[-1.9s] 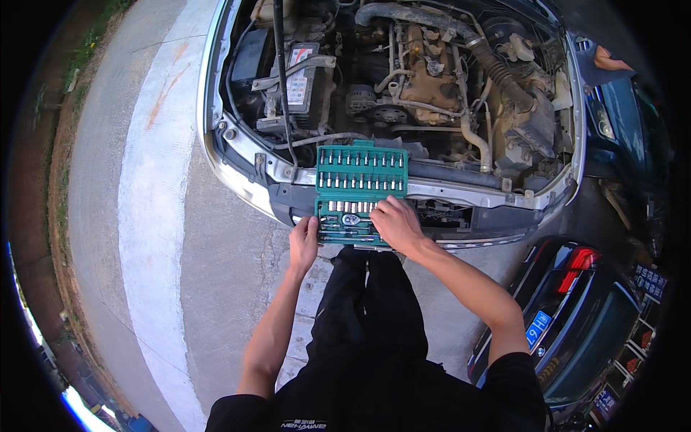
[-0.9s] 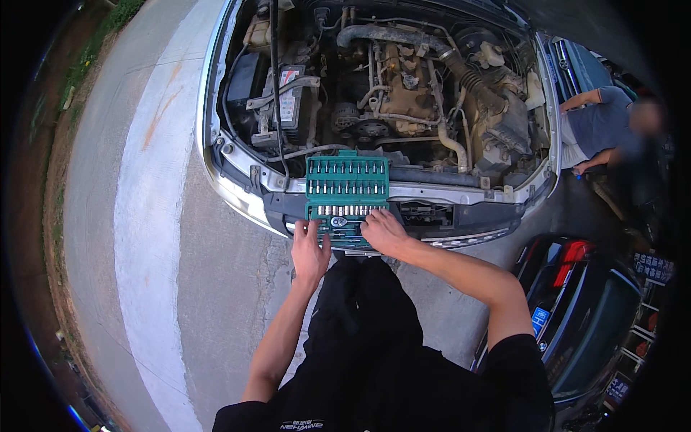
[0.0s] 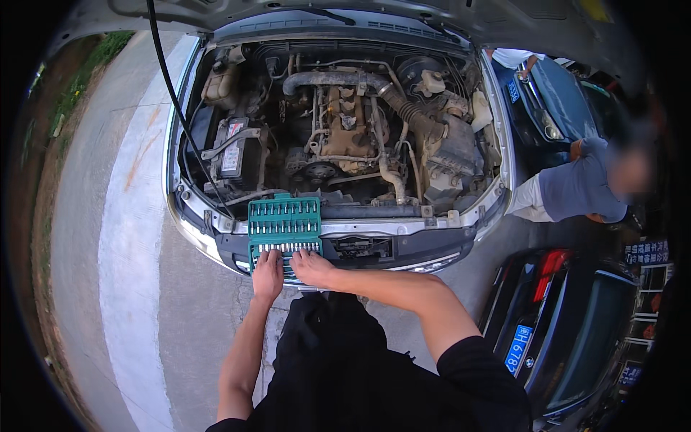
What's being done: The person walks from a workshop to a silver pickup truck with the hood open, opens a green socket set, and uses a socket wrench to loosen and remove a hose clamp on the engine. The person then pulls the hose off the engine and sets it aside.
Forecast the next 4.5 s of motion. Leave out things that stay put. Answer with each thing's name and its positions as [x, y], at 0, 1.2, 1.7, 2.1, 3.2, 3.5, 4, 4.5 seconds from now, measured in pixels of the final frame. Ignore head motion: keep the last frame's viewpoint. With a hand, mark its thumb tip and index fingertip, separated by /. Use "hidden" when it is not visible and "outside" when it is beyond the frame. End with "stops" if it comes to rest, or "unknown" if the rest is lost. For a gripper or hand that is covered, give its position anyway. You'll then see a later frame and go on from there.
black-handled socket driver: hidden [309, 257] [330, 248] [333, 245] [328, 246] [331, 245] [334, 245] [316, 257]
left hand: [280, 261]/[278, 256] [272, 248]/[270, 246] [276, 255]/[268, 233] [289, 262]/[276, 235] [289, 256]/[291, 247] [292, 257]/[292, 247] [293, 252]/[292, 247] [292, 230]/[293, 238]
right hand: [300, 270]/[300, 264] [314, 254]/[306, 253] [323, 247]/[320, 256] [323, 247]/[317, 249] [319, 248]/[316, 248] [322, 248]/[318, 248] [324, 249]/[320, 249] [312, 265]/[305, 255]

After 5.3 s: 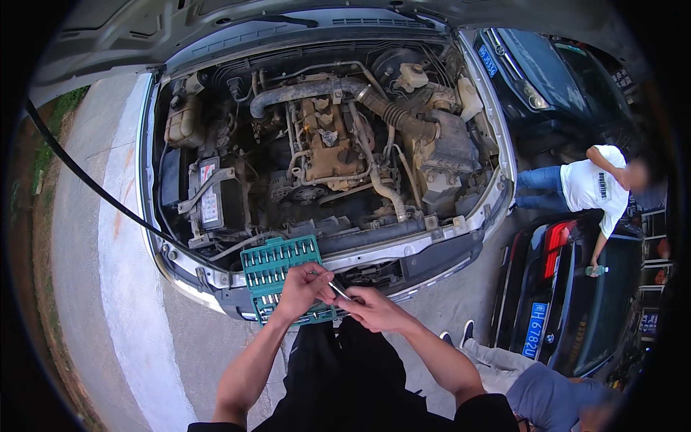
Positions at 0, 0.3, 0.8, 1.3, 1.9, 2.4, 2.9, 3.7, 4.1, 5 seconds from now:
black-handled socket driver: [345, 295] [384, 192] [386, 80] [367, 74] hidden hidden hidden hidden hidden hidden
small chrome socket: [338, 215] [351, 186] hidden hidden hidden hidden hidden hidden hidden hidden
left hand: [330, 272]/[329, 277] [327, 270]/[331, 269] [340, 310]/[341, 309] [350, 296]/[350, 297] [354, 293]/[355, 293] [347, 294]/[347, 293] [230, 300]/[235, 301] [177, 293]/[180, 302] [179, 293]/[182, 302] [181, 293]/[186, 302]
right hand: [342, 300]/[342, 305] [388, 193]/[392, 188] [384, 84]/[388, 78] [370, 77]/[372, 70] [371, 78]/[369, 73] [367, 82]/[371, 84] [368, 87]/[371, 82] [373, 82]/[370, 79] [367, 86]/[365, 80] [366, 86]/[369, 85]

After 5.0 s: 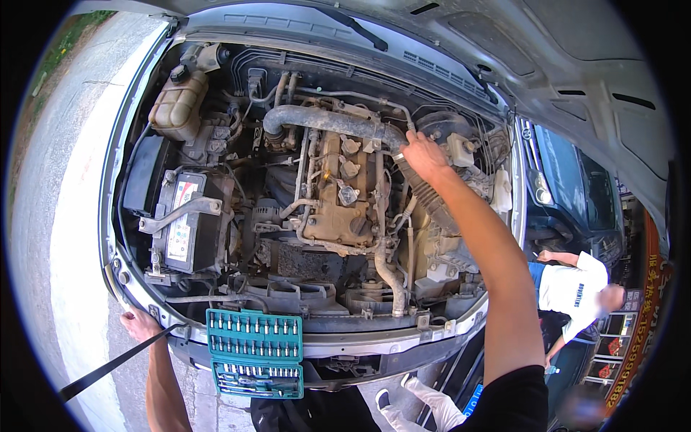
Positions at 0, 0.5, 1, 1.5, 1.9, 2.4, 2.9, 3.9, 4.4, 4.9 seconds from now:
black-handled socket driver: hidden hidden hidden hidden [421, 154] [414, 155] [407, 156] [356, 184] [264, 170] [264, 159]
small chrome socket: hidden hidden hidden hidden hidden hidden hidden [341, 154] [264, 151] [265, 138]
right hand: [411, 148]/[413, 147] [427, 149]/[428, 144] [426, 159]/[428, 152] [427, 161]/[420, 150] [425, 166]/[423, 160] [406, 166]/[407, 159] [401, 171]/[403, 162] [364, 193]/[356, 193] [266, 172]/[257, 182] [265, 158]/[254, 167]

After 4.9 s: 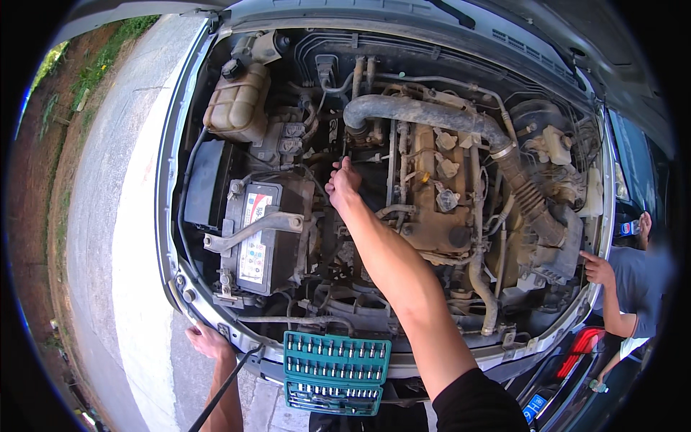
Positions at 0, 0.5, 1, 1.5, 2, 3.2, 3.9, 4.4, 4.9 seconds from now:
right hand: [347, 155]/[335, 165] [350, 157]/[337, 168] [350, 157]/[336, 168] [344, 156]/[351, 167] [353, 162]/[343, 161] [349, 160]/[340, 164] [347, 166]/[341, 169] stops

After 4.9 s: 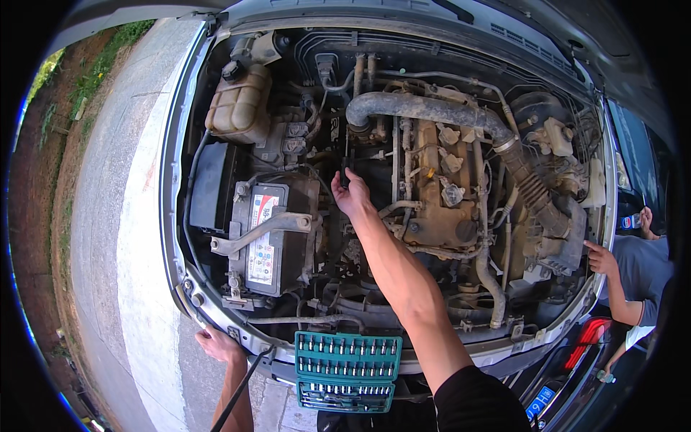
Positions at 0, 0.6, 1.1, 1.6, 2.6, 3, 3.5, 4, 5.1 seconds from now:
black-handled socket driver: [345, 162] [345, 162] [347, 164] [353, 162] [343, 266] [363, 388] [392, 375] [375, 415] [404, 400]
small chrome socket: [347, 129] [347, 129] [349, 129] [348, 130] [319, 224] [340, 380] [365, 364] [352, 409] hidden
left hand: [205, 326]/[209, 333] [204, 327]/[209, 333] [205, 325]/[208, 332] [204, 325]/[208, 331] [203, 320]/[208, 326] [202, 314]/[205, 322] [271, 382]/[277, 381] [342, 405]/[354, 401] [341, 392]/[342, 382]
right hand: [348, 166]/[344, 167] [349, 163]/[346, 166] [352, 169]/[343, 168] [357, 167]/[351, 168] [350, 284]/[348, 276] [383, 398]/[381, 385] [407, 388]/[402, 377] [379, 421]/[381, 420] [399, 407]/[405, 409]

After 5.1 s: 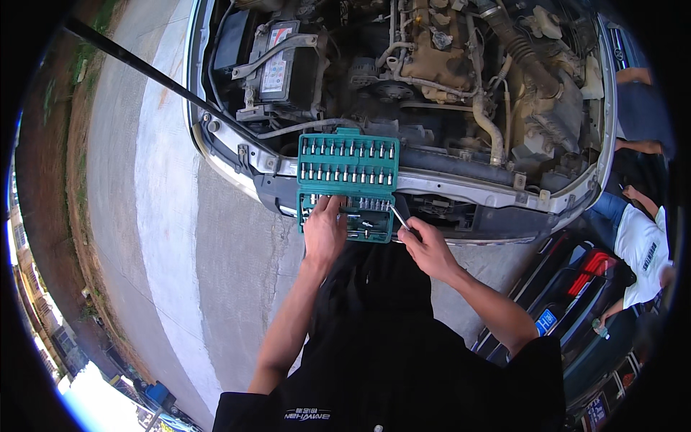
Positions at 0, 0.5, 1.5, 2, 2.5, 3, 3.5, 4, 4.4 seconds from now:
black-handled socket driver: [405, 225] [406, 227] [413, 242] [415, 245] [415, 246] stops
left hand: [342, 217]/[343, 203] [342, 208]/[343, 201] [342, 204]/[343, 192] [337, 202]/[338, 193] [337, 203]/[336, 191] [336, 201]/[337, 190] [338, 201]/[340, 193] stops
right hand: [400, 232]/[407, 240] [399, 233]/[402, 243] [406, 242]/[405, 253] [408, 245]/[407, 257] [409, 248]/[407, 258] [411, 247]/[409, 258] [409, 251]/[410, 265] [410, 251]/[407, 258] [410, 252]/[407, 258]

